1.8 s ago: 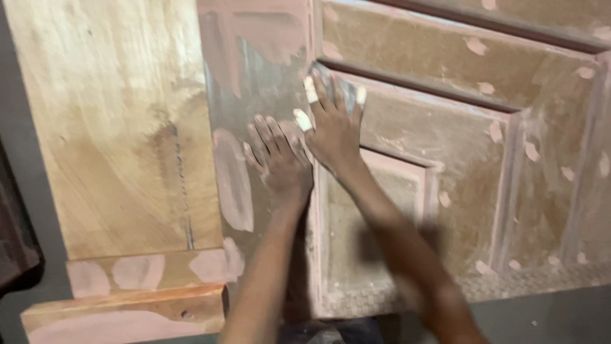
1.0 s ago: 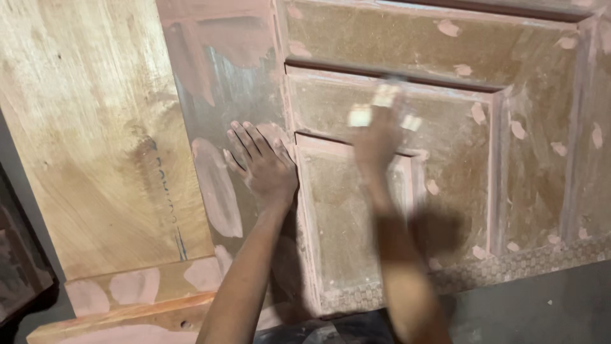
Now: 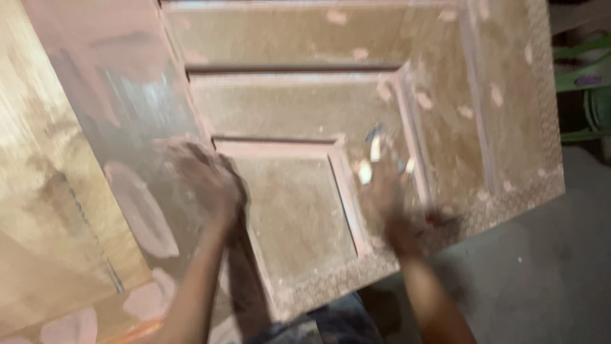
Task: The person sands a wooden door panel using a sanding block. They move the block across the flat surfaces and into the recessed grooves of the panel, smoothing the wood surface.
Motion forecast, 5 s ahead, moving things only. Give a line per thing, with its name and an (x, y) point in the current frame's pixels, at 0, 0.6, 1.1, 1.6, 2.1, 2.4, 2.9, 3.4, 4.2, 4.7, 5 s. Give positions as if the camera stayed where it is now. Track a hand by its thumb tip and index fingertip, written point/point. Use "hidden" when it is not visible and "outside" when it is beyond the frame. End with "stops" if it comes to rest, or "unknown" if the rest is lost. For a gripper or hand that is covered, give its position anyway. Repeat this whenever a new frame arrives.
small gray sandpaper pad: (384, 149) (386, 92) (371, 121) (376, 110) (388, 115) (388, 119) (397, 92) (390, 115) (395, 81) (392, 122) (398, 112)
left hand: (218, 150)/(179, 137) (346, 115)/(337, 86) (355, 124)/(347, 103) (391, 143)/(384, 107) (409, 152)/(399, 111) (410, 145)/(401, 104) (410, 131)/(403, 94) (413, 139)/(400, 102) (408, 115)/(399, 82) (411, 152)/(396, 116) (423, 141)/(405, 104)
right hand: (359, 167)/(378, 140) (359, 116)/(377, 89) (373, 137)/(371, 113) (426, 103)/(446, 84) (428, 101)/(450, 79) (428, 100)/(451, 79) (425, 104)/(449, 84) (426, 104)/(450, 83) (423, 95)/(447, 76) (425, 96)/(450, 76) (422, 92)/(447, 71)

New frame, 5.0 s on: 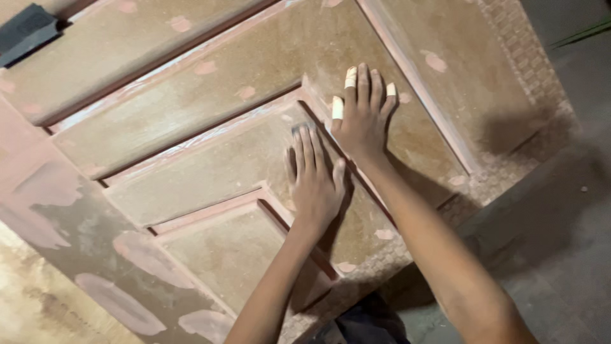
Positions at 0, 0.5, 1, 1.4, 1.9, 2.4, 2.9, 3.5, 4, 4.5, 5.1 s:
small gray sandpaper pad: (305, 140) (272, 126) (288, 112) (284, 111) (245, 146) (266, 187) (279, 198) (225, 153) (254, 173) (292, 231) (264, 183)
left hand: (343, 160)/(311, 129) (312, 146)/(274, 117) (319, 138)/(294, 106) (320, 135)/(287, 107) (288, 163)/(245, 144) (310, 193)/(259, 180) (317, 197)/(269, 188) (265, 155)/(216, 151) (291, 180)/(246, 173) (337, 238)/(284, 223) (303, 190)/(259, 181)
right hand: (336, 101)/(354, 69) (340, 103)/(357, 73) (335, 97)/(352, 68) (335, 95)/(352, 65) (335, 90)/(351, 59) (331, 93)/(348, 62) (323, 92)/(346, 61) (314, 101)/(331, 50) (308, 101)/(327, 49) (307, 94)/(327, 42) (318, 99)/(327, 44)

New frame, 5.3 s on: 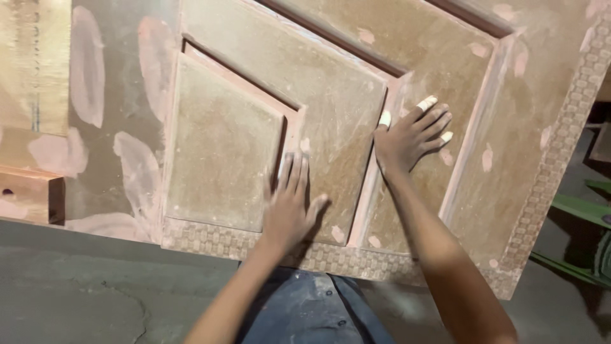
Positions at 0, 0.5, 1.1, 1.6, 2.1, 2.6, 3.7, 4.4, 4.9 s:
small gray sandpaper pad: (295, 166) (305, 127) (296, 173) (294, 169) (313, 149) (304, 159) (298, 173) (302, 169) (305, 154)
left hand: (330, 192)/(305, 150) (337, 162)/(312, 123) (331, 202)/(306, 160) (324, 201)/(301, 163) (269, 171)/(248, 146) (260, 169)/(236, 145) stops
right hand: (385, 120)/(437, 99) (388, 128)/(435, 102) (384, 121)/(431, 101) (380, 117)/(428, 97) (340, 147)/(337, 123) (303, 181)/(300, 147) (302, 188)/(292, 173) (306, 175)/(289, 159) (303, 167)/(298, 145)

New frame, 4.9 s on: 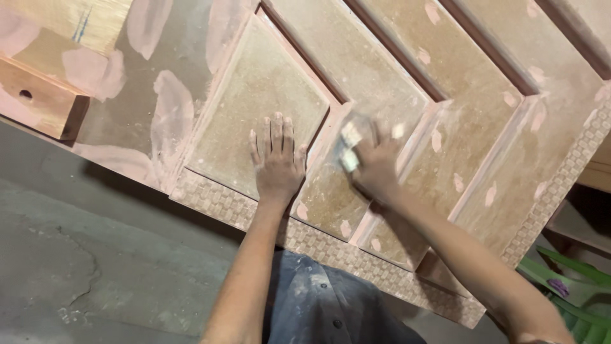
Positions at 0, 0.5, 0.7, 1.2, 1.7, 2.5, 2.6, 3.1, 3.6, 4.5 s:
small gray sandpaper pad: (349, 143) (346, 151) (337, 166) (371, 164) (384, 133) (348, 187) (345, 192) (362, 182) (353, 187) (301, 222)
left hand: (304, 149)/(286, 119) (308, 150)/(286, 118) (308, 150)/(286, 117) (311, 149)/(289, 115) (312, 149)/(290, 114) (323, 178)/(323, 151) (334, 217)/(343, 190) (369, 219)/(371, 182) (359, 225)/(360, 189) (318, 246)/(307, 213)
right hand: (343, 155)/(346, 133) (349, 159)/(340, 142) (340, 181)/(333, 156) (376, 182)/(371, 149) (382, 143)/(398, 121) (332, 207)/(356, 185) (332, 231)/(345, 199) (417, 194)/(443, 184) (412, 194)/(436, 183) (405, 208)/(435, 184)

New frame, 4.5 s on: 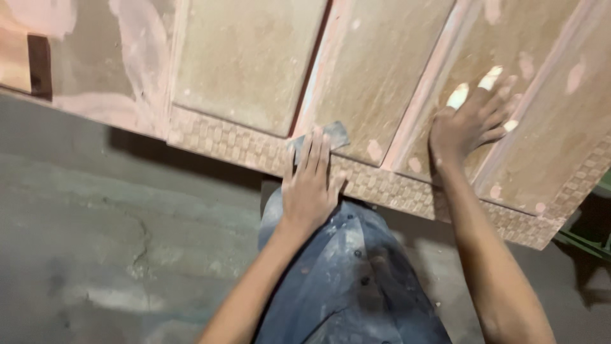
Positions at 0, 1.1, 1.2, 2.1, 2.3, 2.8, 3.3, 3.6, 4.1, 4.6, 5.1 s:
small gray sandpaper pad: (319, 141) (362, 133) (344, 134) (381, 130) (388, 133) (362, 119) (392, 120) (390, 123) (372, 110) (392, 120) (382, 126)
left hand: (346, 169)/(324, 128) (362, 166)/(363, 129) (348, 168)/(351, 131) (359, 155)/(390, 138) (374, 153)/(401, 136) (349, 146)/(376, 128) (367, 146)/(392, 131) (369, 146)/(395, 129) (362, 141)/(386, 121) (368, 148)/(394, 128) (366, 156)/(390, 134)
right hand: (460, 113)/(503, 68) (451, 109)/(484, 71) (450, 110)/(489, 70) (411, 144)/(444, 140) (402, 142)/(447, 141) (397, 140)/(443, 135) (390, 140)/(431, 133) (387, 141)/(428, 134) (391, 140)/(432, 131) (391, 137)/(429, 132) (392, 142)/(433, 138)

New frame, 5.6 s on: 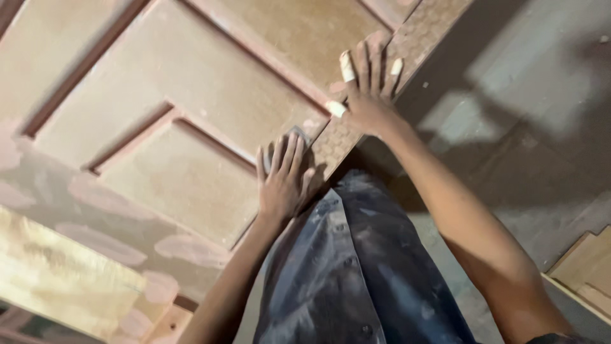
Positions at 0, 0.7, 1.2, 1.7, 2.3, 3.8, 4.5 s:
small gray sandpaper pad: (284, 147) (287, 143) (295, 128) (294, 123) (298, 127) (300, 135) (297, 100)
left hand: (319, 165)/(301, 133) (315, 159)/(302, 127) (316, 158)/(302, 126) (320, 150)/(306, 119) (322, 147)/(313, 118) (317, 160)/(311, 131) (327, 119)/(306, 87)
right hand: (337, 107)/(346, 52) (331, 110)/(337, 60) (330, 111)/(336, 61) (331, 112)/(337, 56) (331, 115)/(334, 56) (334, 103)/(338, 45) (341, 106)/(342, 44)

